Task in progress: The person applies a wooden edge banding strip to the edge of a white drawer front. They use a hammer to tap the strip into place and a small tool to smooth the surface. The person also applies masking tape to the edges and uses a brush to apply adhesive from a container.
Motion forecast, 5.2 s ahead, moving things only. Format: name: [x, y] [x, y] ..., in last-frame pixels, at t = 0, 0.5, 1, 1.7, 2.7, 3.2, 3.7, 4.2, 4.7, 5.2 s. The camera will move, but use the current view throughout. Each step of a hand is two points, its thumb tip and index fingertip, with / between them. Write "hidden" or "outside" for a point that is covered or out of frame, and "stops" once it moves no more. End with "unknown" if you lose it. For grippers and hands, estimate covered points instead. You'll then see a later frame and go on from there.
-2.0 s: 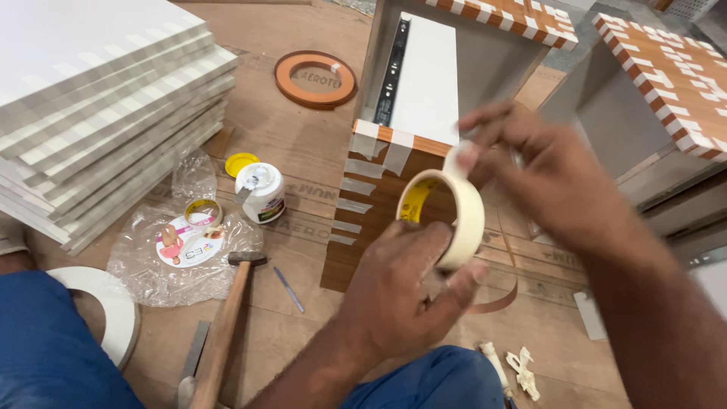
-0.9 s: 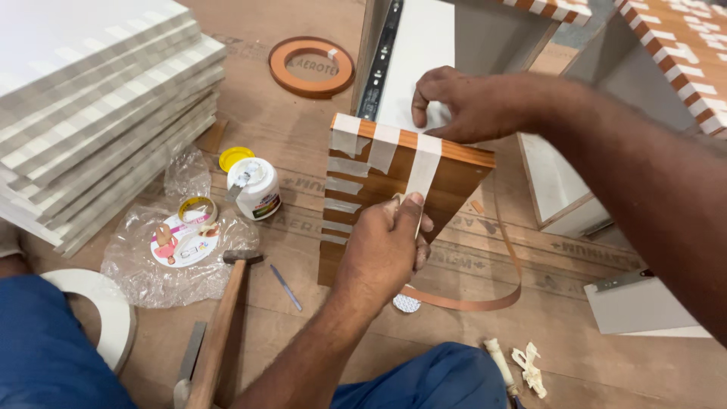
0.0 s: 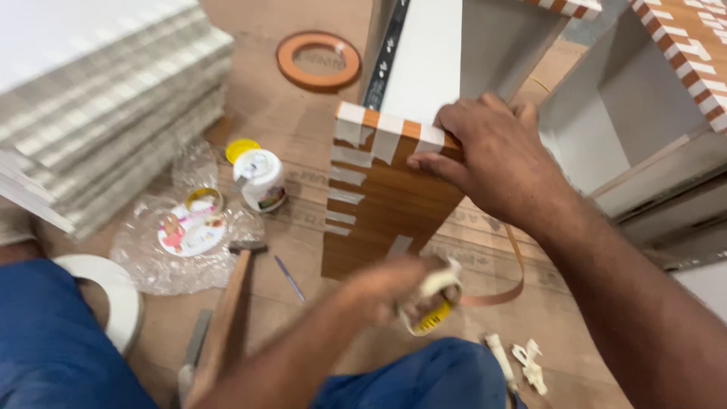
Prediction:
cream masking tape roll: [432, 301] [443, 247] [443, 211] [442, 210] [448, 224] [440, 234] [318, 323] [310, 347] stops
white drawer with wood-grain front: [398, 165] [398, 165] [398, 165] [398, 165] [398, 165] [398, 165] [398, 165] [398, 165] [412, 167] [404, 164]
wood-grain edge banding strip: [519, 264] [519, 264] [519, 264] [519, 264] [519, 264] [519, 264] [519, 264] [513, 264] [521, 279] [541, 278]
wooden-handled hammer: [227, 318] [227, 318] [227, 318] [227, 318] [227, 318] [227, 318] [227, 318] [227, 318] [228, 307] [229, 300]
left hand: [448, 254]/[454, 286] [453, 284]/[459, 271] [468, 204]/[475, 240] [463, 200]/[471, 239] [456, 196]/[465, 237] [436, 196]/[456, 226] [347, 343]/[333, 337] [319, 234]/[284, 212] [426, 185]/[409, 115] [314, 202]/[286, 169]
right hand: [413, 172]/[440, 146] [483, 234]/[483, 199] [482, 108]/[486, 130] [465, 133]/[441, 151] [462, 174]/[476, 146] [446, 181]/[452, 160] [440, 196]/[453, 159] [440, 293]/[448, 305] [412, 301]/[407, 285] [466, 324]/[469, 301]

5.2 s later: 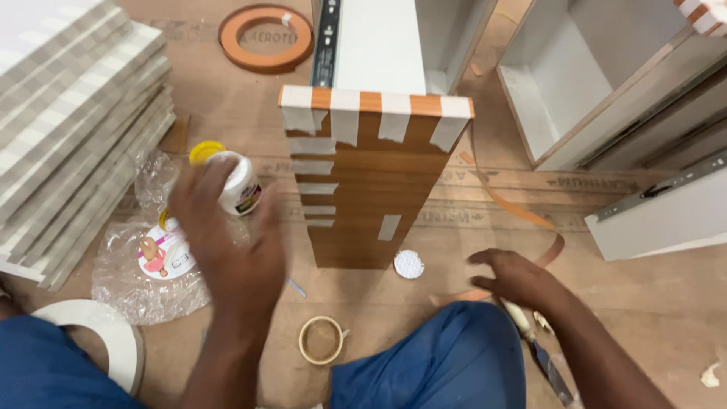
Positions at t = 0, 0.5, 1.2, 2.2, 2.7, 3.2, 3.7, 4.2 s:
white drawer with wood-grain front: [369, 136] [368, 131] [387, 134] [388, 133] [388, 136] [385, 130] [377, 130] [344, 130]
wood-grain edge banding strip: [540, 223] [565, 218] [583, 230] [581, 236] [576, 239] [570, 235] [587, 222] [548, 223]
wooden-handled hammer: [230, 311] [231, 306] [456, 94] [479, 87] [548, 95] [541, 66] hidden hidden
left hand: [280, 200]/[238, 171] [248, 323]/[218, 299] [332, 167]/[361, 60] [360, 141]/[381, 59] [391, 139]/[416, 62] [403, 78]/[421, 17] [149, 181]/[142, 92] [107, 271]/[72, 228]
right hand: [473, 283]/[472, 260] [406, 137]/[431, 86] [439, 144]/[428, 124] [441, 145]/[428, 129] [440, 147]/[431, 123] [440, 144]/[422, 128] [432, 153]/[458, 91] [399, 173]/[429, 122]

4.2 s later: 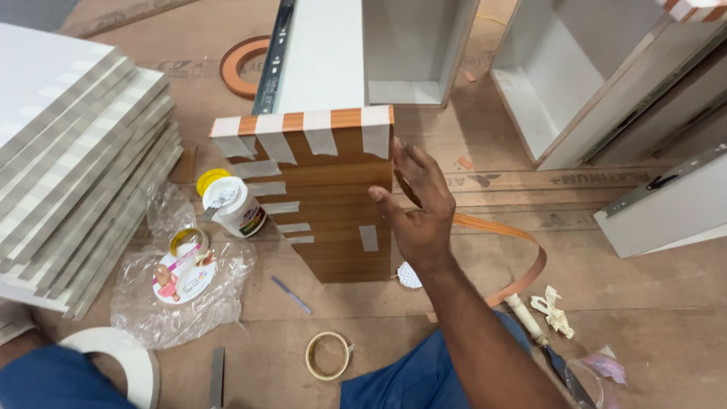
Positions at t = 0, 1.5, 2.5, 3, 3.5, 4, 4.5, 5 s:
cream masking tape roll: [327, 356] [327, 356] [327, 356] [330, 325] [293, 281] [279, 236] [275, 244] [290, 284]
white drawer with wood-grain front: [324, 148] [406, 167] [405, 191] [402, 194] [404, 200] [411, 195] [414, 194] [412, 187]
wood-grain edge banding strip: [517, 233] [512, 217] [483, 245] [457, 239] [438, 252] [444, 243] [451, 243] [444, 243]
left hand: [102, 292]/[70, 253] [380, 229]/[378, 213] [297, 328]/[294, 323] [336, 337]/[331, 327] [298, 290]/[301, 282] [298, 232]/[288, 230] [292, 240]/[280, 239] [296, 300]/[298, 282]
right hand: [370, 188]/[395, 137] [384, 199]/[412, 197] [360, 251]/[362, 221] [350, 317]/[349, 303] [296, 242]/[301, 224] [310, 242]/[315, 229] [313, 246]/[327, 235] [307, 260]/[320, 227]

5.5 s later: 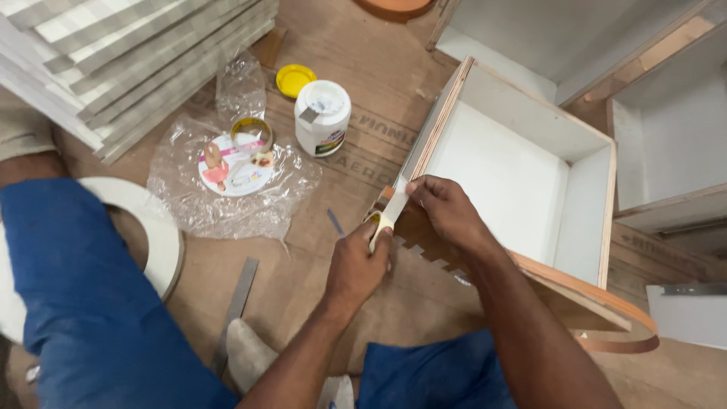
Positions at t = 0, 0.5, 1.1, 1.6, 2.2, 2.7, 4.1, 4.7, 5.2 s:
cream masking tape roll: [375, 228] [377, 219] [374, 217] [373, 221] [378, 218] [373, 221] [360, 263] [362, 279] [362, 279]
wood-grain edge banding strip: [551, 274] [551, 274] [551, 274] [551, 274] [551, 274] [551, 274] [545, 268] [539, 275] [527, 268]
left hand: [393, 234]/[391, 234] [384, 215]/[388, 221] [378, 215]/[385, 224] [382, 215]/[381, 225] [386, 215]/[381, 222] [385, 210]/[386, 234] [387, 266]/[376, 273] [246, 292]/[226, 278] [232, 323]/[221, 316]
right hand: [410, 184]/[403, 197] [391, 184]/[406, 178] [391, 183]/[406, 176] [394, 182]/[406, 178] [395, 178]/[405, 177] [395, 190]/[395, 190] [386, 217]/[394, 186] [384, 216]/[382, 189] [388, 213]/[381, 192]

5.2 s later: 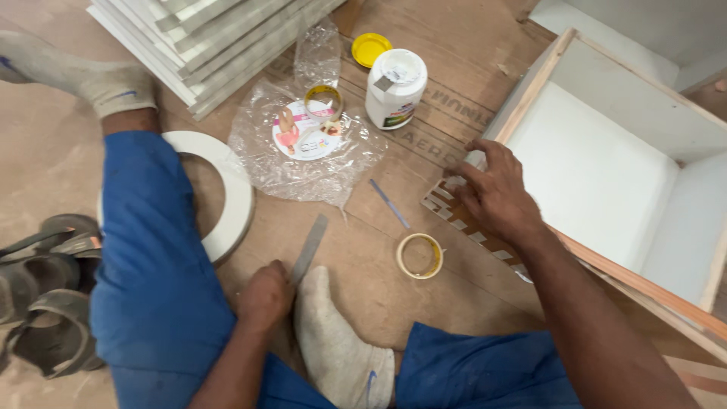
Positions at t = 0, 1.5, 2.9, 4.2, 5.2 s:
wood-grain edge banding strip: [613, 270] [637, 278] [671, 296] [624, 276] [608, 274]
wooden-handled hammer: hidden [391, 273] [329, 190] [478, 168] [478, 168]
left hand: [290, 281]/[282, 273] [400, 196]/[401, 168] [306, 198]/[294, 179] [460, 186]/[469, 168] [455, 185]/[473, 161]
right hand: [456, 194]/[452, 171] [451, 191]/[469, 167] [505, 224]/[522, 204] [605, 295]/[623, 283] [701, 357]/[716, 348]

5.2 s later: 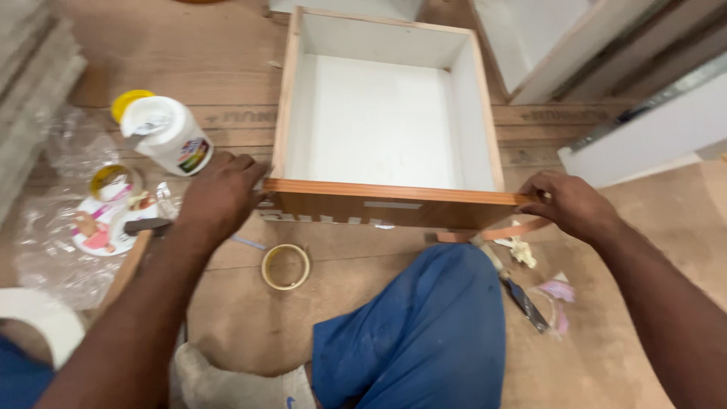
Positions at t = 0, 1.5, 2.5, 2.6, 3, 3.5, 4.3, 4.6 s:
white drawer with wood-grain front: [386, 131] [364, 117] stops
wood-grain edge banding strip: [420, 193] [398, 60] [395, 110] [390, 103] [390, 101] [392, 90] [396, 86] [403, 88]
small metal glue spreader: [136, 137] [129, 130] [118, 114] [96, 116] [87, 150] [322, 189] [342, 191] [328, 190]
left hand: [263, 196]/[266, 167] [141, 146]/[131, 129] [98, 111]/[99, 115] [65, 120]/[67, 117] [56, 176]/[59, 173] [322, 211]/[311, 207] [348, 228]/[343, 208] [332, 219]/[325, 195]
right hand: [519, 209]/[527, 195] outside [485, 94]/[503, 26] [483, 92]/[503, 26] [474, 85]/[496, 35] [476, 74]/[507, 21] [460, 81]/[488, 31] [466, 83]/[491, 33]

